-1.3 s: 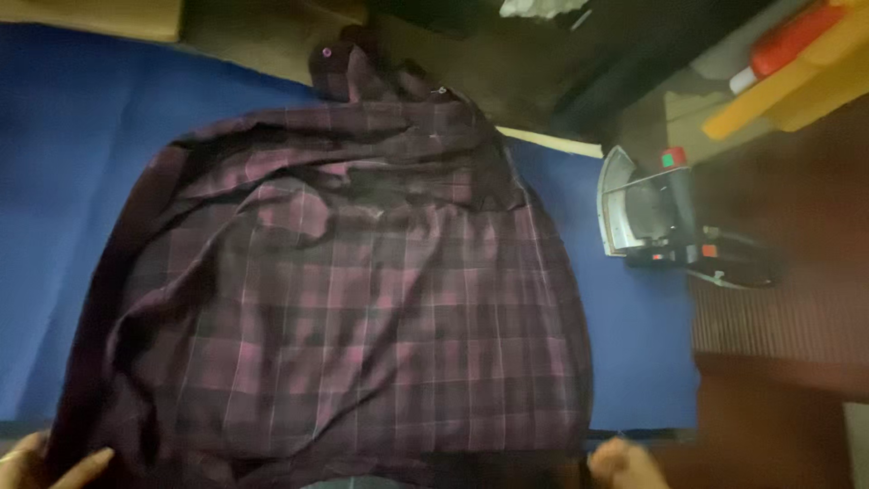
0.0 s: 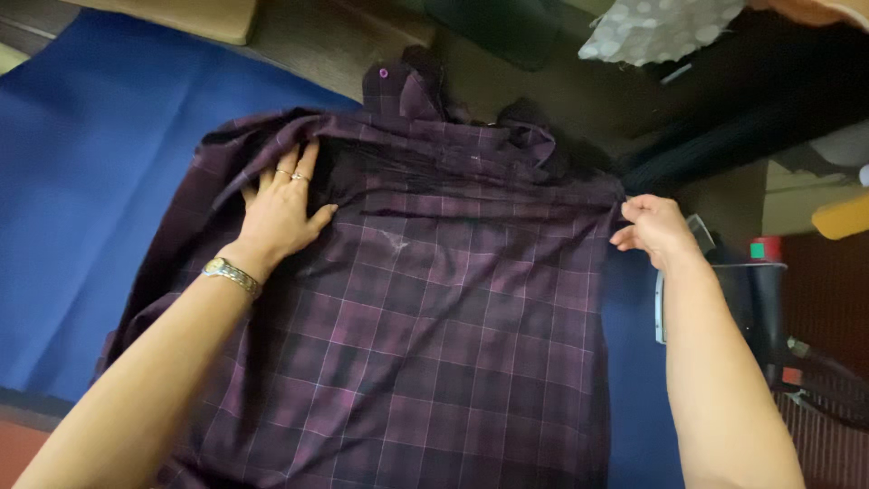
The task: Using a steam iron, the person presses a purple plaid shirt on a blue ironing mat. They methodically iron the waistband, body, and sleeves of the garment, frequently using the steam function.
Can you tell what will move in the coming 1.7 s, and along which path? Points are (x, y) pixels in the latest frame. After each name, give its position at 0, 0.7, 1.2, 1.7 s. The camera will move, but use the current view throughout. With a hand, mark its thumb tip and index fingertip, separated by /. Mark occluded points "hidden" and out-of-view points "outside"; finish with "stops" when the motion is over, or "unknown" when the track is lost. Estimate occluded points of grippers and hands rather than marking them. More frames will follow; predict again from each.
purple plaid shirt: (387, 312) (371, 298) (364, 291) (378, 291)
left hand: (331, 210)/(314, 144) (252, 172)/(248, 170) (245, 223)/(261, 189) (139, 340)/(161, 313)
right hand: (626, 206)/(626, 204) (642, 199)/(649, 207) (650, 275)/(647, 291) (635, 435)/(644, 443)

